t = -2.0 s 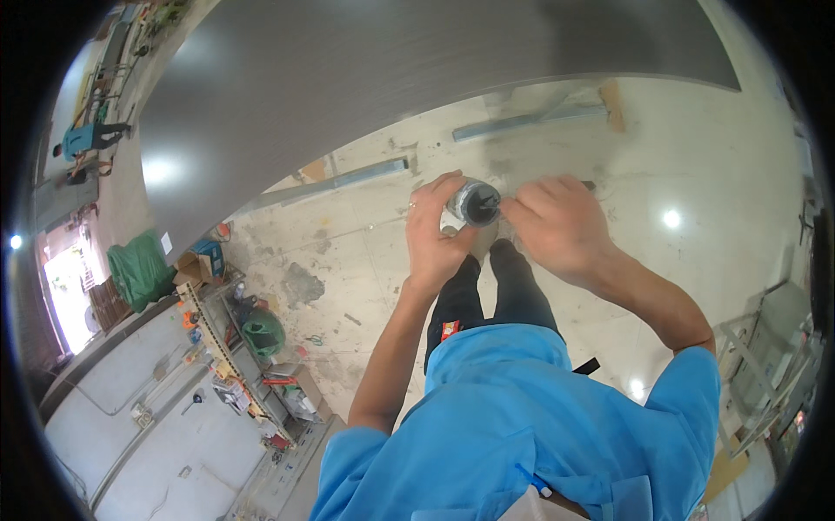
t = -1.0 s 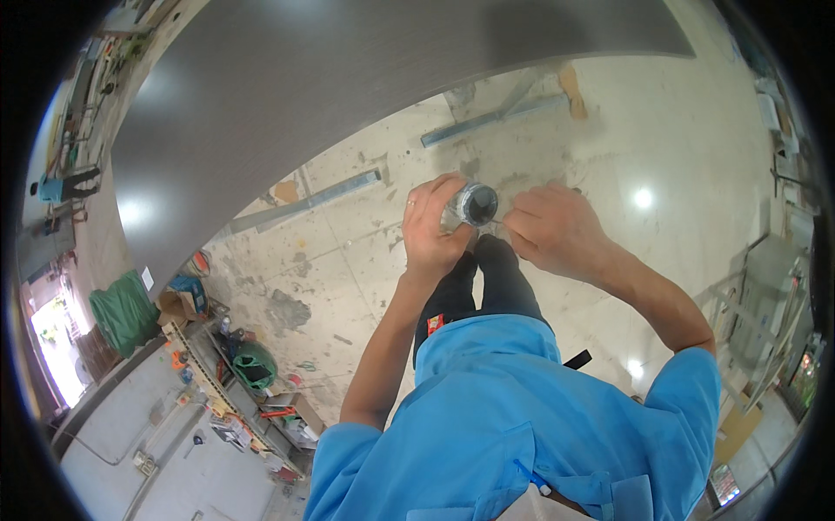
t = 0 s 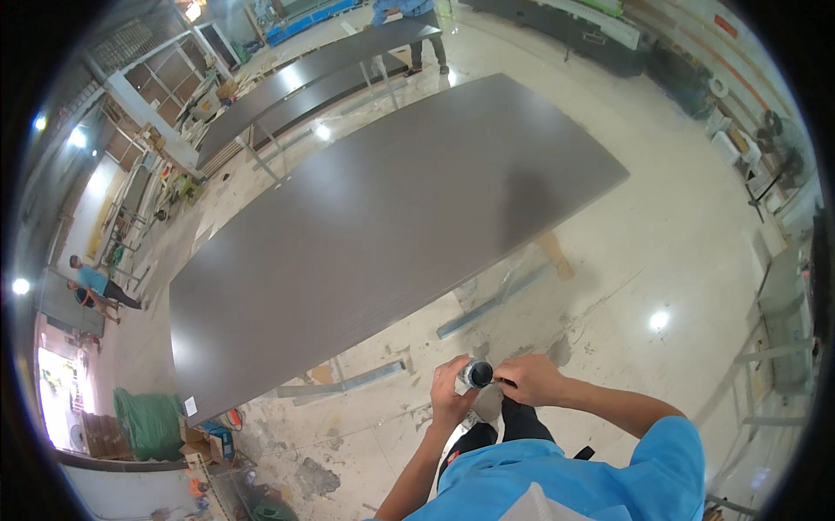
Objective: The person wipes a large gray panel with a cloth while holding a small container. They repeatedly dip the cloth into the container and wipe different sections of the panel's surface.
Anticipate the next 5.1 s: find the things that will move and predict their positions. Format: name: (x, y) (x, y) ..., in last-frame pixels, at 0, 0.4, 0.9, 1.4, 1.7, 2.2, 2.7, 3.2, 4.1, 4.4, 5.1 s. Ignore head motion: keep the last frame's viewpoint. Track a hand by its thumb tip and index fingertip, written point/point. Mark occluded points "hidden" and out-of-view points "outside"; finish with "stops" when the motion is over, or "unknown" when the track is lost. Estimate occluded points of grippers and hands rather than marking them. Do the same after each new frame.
small clear container of dark liquid: (476, 374) (477, 383) (451, 397) (434, 402) (430, 406) (436, 395) (444, 400) (450, 419) (463, 415) stops
black cloth with thin stick: (506, 383) (508, 394) (484, 425) (498, 329) (500, 327) (533, 325) (520, 350) (503, 353) (437, 328) (436, 326) (451, 313)
left hand: (479, 384)/(470, 359) (478, 394)/(468, 369) (465, 409)/(444, 387) (449, 412)/(423, 391) (447, 414)/(420, 393) (452, 405)/(426, 382) (459, 413)/(437, 387) (466, 430)/(443, 406) (478, 423)/(453, 400) stops
right hand: (504, 385)/(501, 382) (503, 398)/(502, 394) (475, 413)/(473, 410) (504, 308)/(506, 302) (505, 308)/(507, 303) (545, 309)/(546, 305) (526, 331)/(525, 328) (507, 334)/(506, 333) (436, 316)/(436, 314) (434, 313)/(436, 311) (452, 298)/(454, 297)

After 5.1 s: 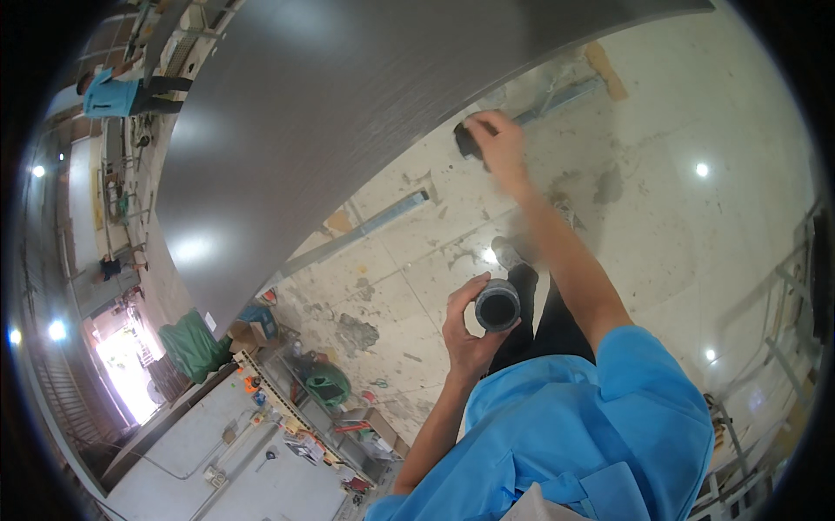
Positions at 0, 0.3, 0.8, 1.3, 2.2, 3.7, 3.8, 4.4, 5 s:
small clear container of dark liquid: (497, 306) (500, 302) (506, 298) (523, 291) (558, 269) (593, 240) (595, 239) (616, 222) (625, 209)
black cloth with thin stick: (468, 141) (452, 154) (481, 130) (496, 118) (525, 102) (554, 86) (542, 93) (585, 74) (574, 82)
left hand: (516, 320)/(481, 283) (518, 317)/(485, 278) (524, 315)/(493, 274) (540, 309)/(510, 265) (574, 290)/(548, 238) (604, 264)/(586, 207) (606, 263)/(588, 205) (626, 246)/(607, 186) (635, 237)/(619, 175)
right hand: (468, 119)/(470, 117) (450, 134)/(452, 132) (481, 112)/(483, 110) (496, 101)/(499, 99) (526, 87)/(527, 83) (556, 72)/(560, 71) (544, 79)/(548, 77) (579, 62)/(581, 63) (577, 65)/(578, 65)

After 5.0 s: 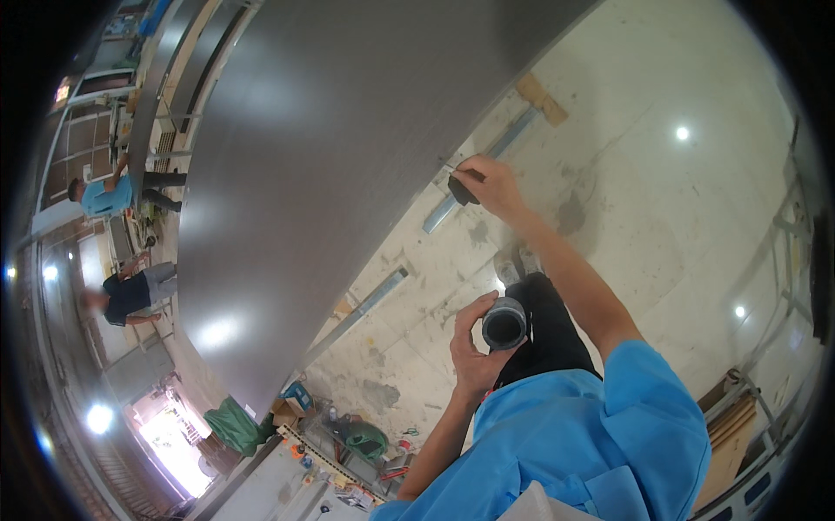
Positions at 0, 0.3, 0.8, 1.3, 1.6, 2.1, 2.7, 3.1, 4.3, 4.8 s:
small clear container of dark liquid: (504, 324) (496, 320) (500, 309) (567, 273) (591, 259) (591, 249) (599, 239) (601, 234) hidden (621, 208)
black cloth with thin stick: (462, 188) (462, 185) (489, 148) (505, 135) (503, 140) (522, 117) (504, 135) (513, 130) (535, 102) (552, 81)
left hand: (523, 339)/(489, 301) (514, 337)/(483, 297) (516, 327)/(486, 286) (588, 289)/(551, 242) (612, 276)/(573, 230) (611, 268)/(573, 221) (617, 259)/(581, 209) (621, 254)/(584, 204) unknown
right hand: (461, 168)/(464, 165) (464, 164)/(467, 162) (484, 135)/(488, 134) (496, 130)/(499, 128) (497, 129)/(499, 128) (514, 109)/(516, 109) (505, 115)/(506, 113) (512, 113)/(511, 111) (535, 88)/(535, 86) (545, 72)/(547, 73)

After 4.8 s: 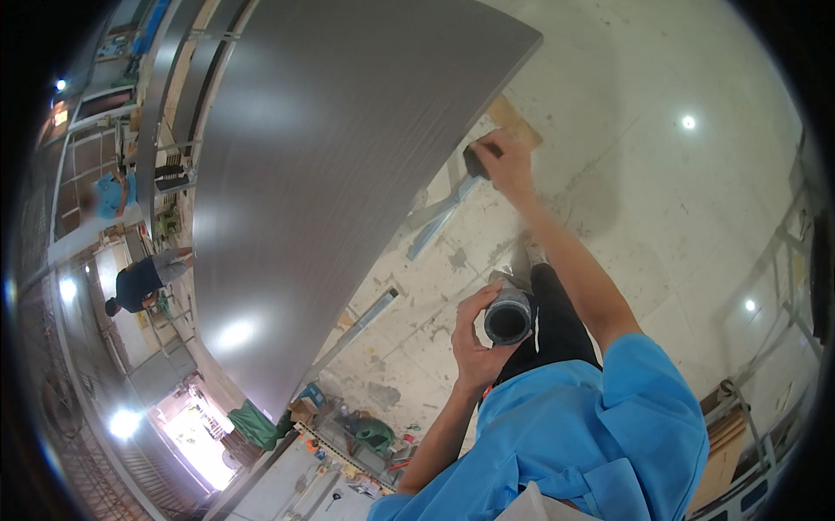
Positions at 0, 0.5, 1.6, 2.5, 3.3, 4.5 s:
small clear container of dark liquid: (508, 318) (517, 311) (500, 301) (592, 241) hidden hidden
black cloth with thin stick: (478, 160) (485, 148) (517, 117) (503, 139) (516, 115) (541, 88)
left hand: (527, 334)/(492, 293) (537, 327)/(503, 284) (518, 319)/(490, 274) (611, 263)/(576, 208) unknown
right hand: (469, 152)/(473, 151) (482, 136)/(485, 135) (509, 107)/(512, 104) (503, 117)/(506, 116) (516, 98)/(521, 96) (532, 82)/(535, 80)

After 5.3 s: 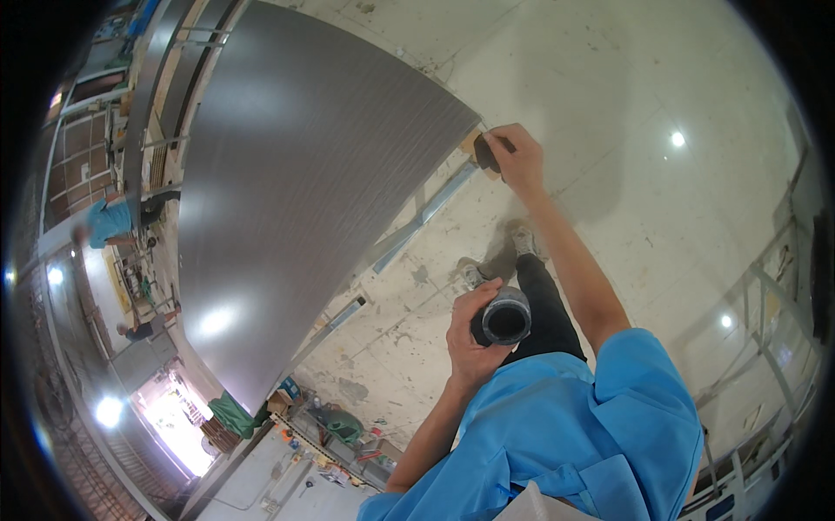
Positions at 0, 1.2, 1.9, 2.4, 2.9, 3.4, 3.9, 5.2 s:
small clear container of dark liquid: (505, 318) (517, 312) (464, 393) (445, 432) (445, 435) (445, 430) (408, 461) (312, 440)
black cloth with thin stick: (488, 152) (471, 171) (583, 244) (509, 320) (492, 391) (496, 373) (400, 408) (299, 381)
left hand: (526, 333)/(491, 291) (530, 326)/(503, 289) (486, 402)/(444, 383) (469, 439)/(432, 427) (465, 440)/(429, 430) (467, 434)/(426, 425) (421, 462)/(395, 456) (321, 445)/(303, 435)
right hand: (487, 136)/(489, 135) (477, 156)/(476, 154) (575, 221)/(574, 216) (488, 306)/(489, 297) (469, 381)/(467, 372) (471, 360)/(469, 349) (382, 405)/(382, 397) (292, 377)/(294, 373)

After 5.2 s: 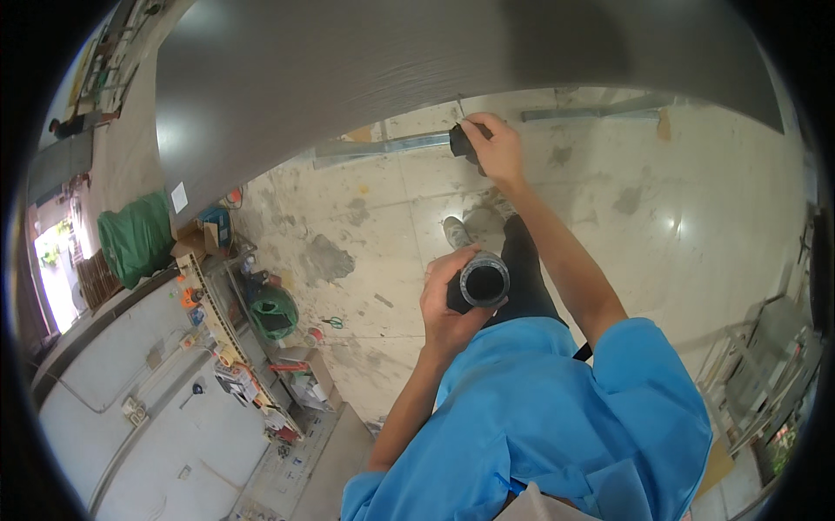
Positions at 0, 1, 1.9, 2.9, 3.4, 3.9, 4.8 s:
small clear container of dark liquid: (483, 281) hidden (460, 289) (524, 272) (589, 253) (622, 245) (654, 239)
black cloth with thin stick: (465, 142) (450, 134) (427, 138) (566, 113) (605, 112) (619, 112) (632, 112)
right hand: (466, 123)/(467, 120) (450, 116)/(454, 115) (438, 118)/(442, 118) (570, 97)/(571, 98) (614, 99)/(614, 100) (621, 101)/(621, 102) (644, 102)/(644, 103)

